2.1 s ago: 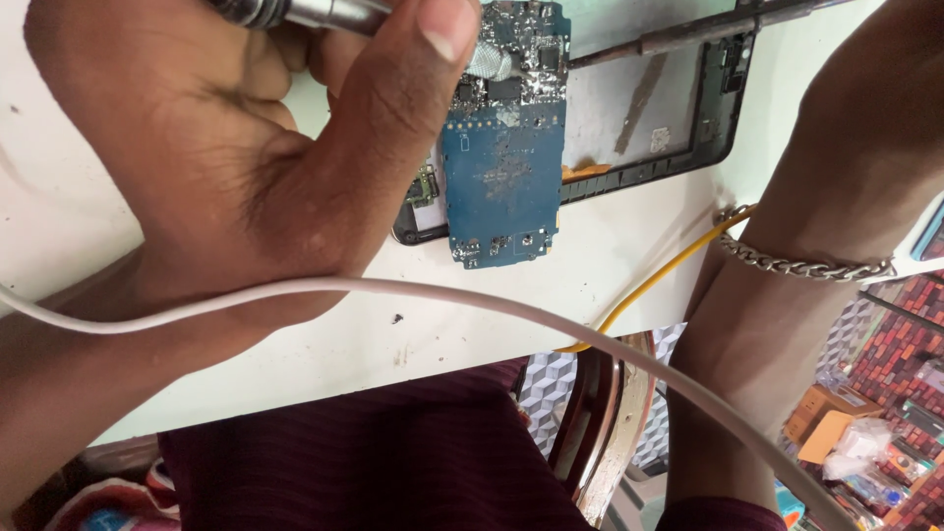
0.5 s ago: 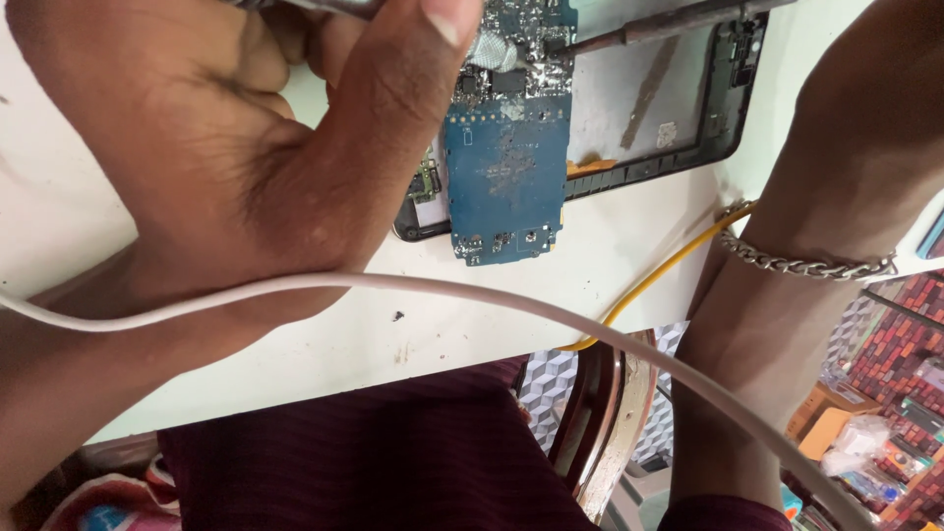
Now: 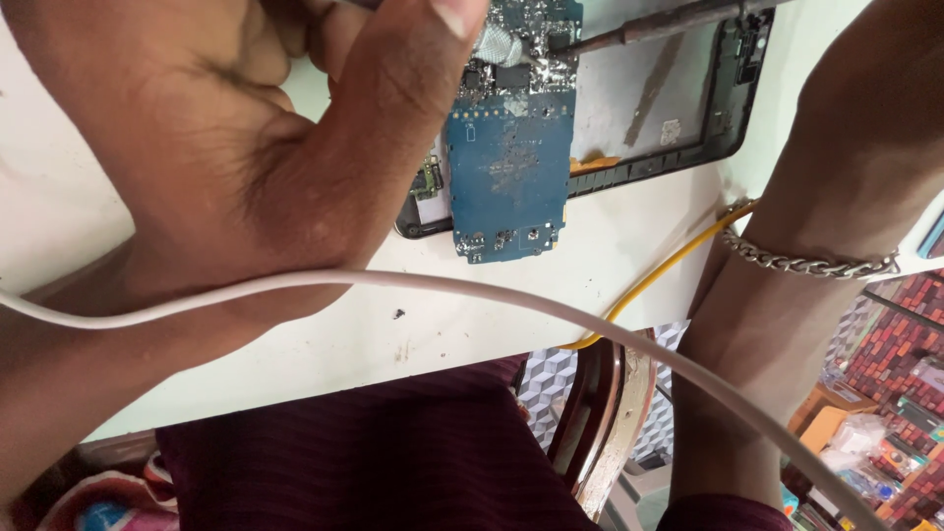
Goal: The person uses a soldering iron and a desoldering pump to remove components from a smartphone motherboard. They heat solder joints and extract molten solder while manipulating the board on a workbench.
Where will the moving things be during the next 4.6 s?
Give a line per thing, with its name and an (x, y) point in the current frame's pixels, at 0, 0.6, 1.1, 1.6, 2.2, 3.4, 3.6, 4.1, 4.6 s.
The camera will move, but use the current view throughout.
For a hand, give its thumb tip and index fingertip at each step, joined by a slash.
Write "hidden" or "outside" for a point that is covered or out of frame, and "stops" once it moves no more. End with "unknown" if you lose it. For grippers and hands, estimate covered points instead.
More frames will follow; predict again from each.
yellow soldering iron: (676, 19) (670, 24) (691, 27) (674, 31) (662, 27) (665, 33) (660, 27) (643, 23) (592, 25)
left hand: (378, 13)/(383, 114) (390, 15)/(387, 117) (410, 0)/(360, 140) (419, 53)/(339, 139) (397, 165)/(353, 162) (409, 26)/(304, 138) (412, 66)/(304, 148) (405, 97)/(289, 136) (383, 197)/(366, 203)
right hand: (910, 9)/(889, 28) (907, 17)/(887, 35) (905, 24)/(885, 41) (901, 27)/(881, 44) (900, 32)/(882, 49) (901, 37)/(881, 56) (902, 37)/(882, 55) (901, 41)/(878, 60) (895, 46)/(873, 64)

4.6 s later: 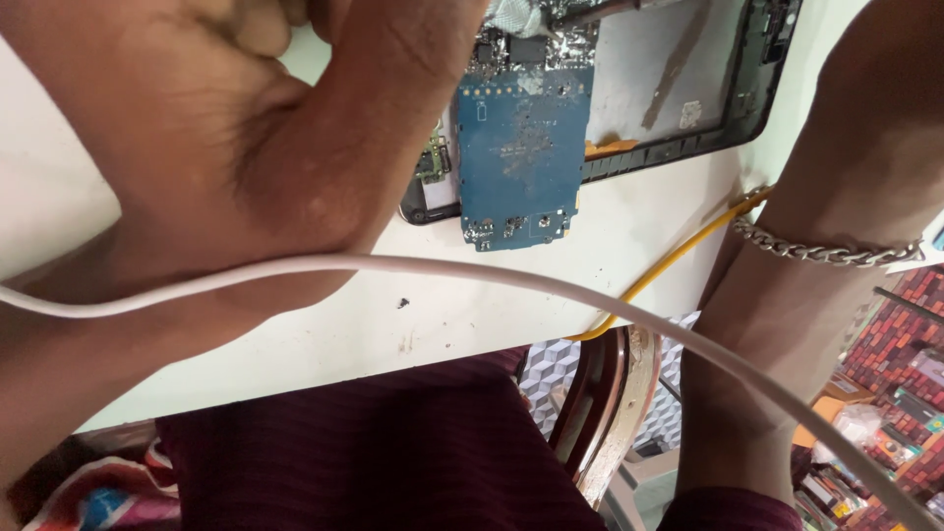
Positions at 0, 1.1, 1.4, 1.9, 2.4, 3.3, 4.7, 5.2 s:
yellow soldering iron: (605, 10) (589, 12) (593, 23) (638, 20) (638, 17) hidden outside outside
silver precision screwdriver: (512, 15) (503, 6) (507, 9) (507, 10) (518, 4) (499, 1) outside outside
left hand: (388, 191)/(371, 197) (389, 74)/(363, 83) (392, 62)/(364, 71) (379, 88)/(349, 91) (389, 85)/(358, 88) (386, 81)/(353, 85) (544, 385)/(527, 420) (518, 332)/(426, 337)
right hand: (927, 33)/(902, 52) (917, 41)/(893, 59) (915, 42)/(890, 60) (912, 42)/(888, 63) (912, 43)/(888, 64) (913, 50)/(889, 70) outside unknown

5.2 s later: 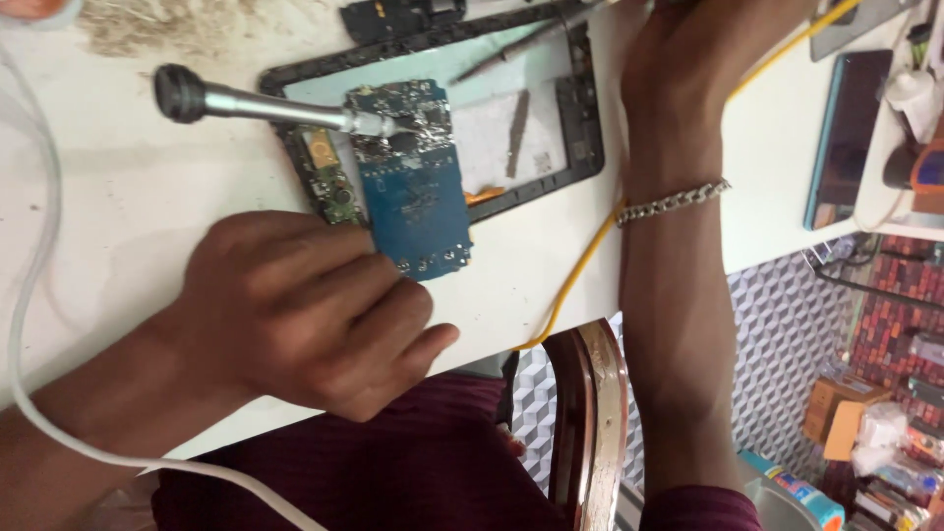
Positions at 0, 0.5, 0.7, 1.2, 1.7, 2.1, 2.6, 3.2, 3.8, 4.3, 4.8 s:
yellow soldering iron: (712, 3) outside outside outside outside outside outside outside outside outside outside
blue phone motherboard: (409, 180) (436, 175) (432, 177) (422, 189) (425, 201) (405, 201) (415, 205) (423, 188) (424, 183) (426, 180) (419, 174)
left hand: (432, 300)/(365, 312) (436, 268)/(377, 288) (440, 270)/(395, 288) (446, 292)/(410, 312) (461, 307)/(415, 320) (448, 302)/(406, 312) (453, 312)/(395, 328) (402, 292)/(396, 300) (409, 278)/(392, 304) (411, 272)/(399, 293) (399, 274)/(402, 276)

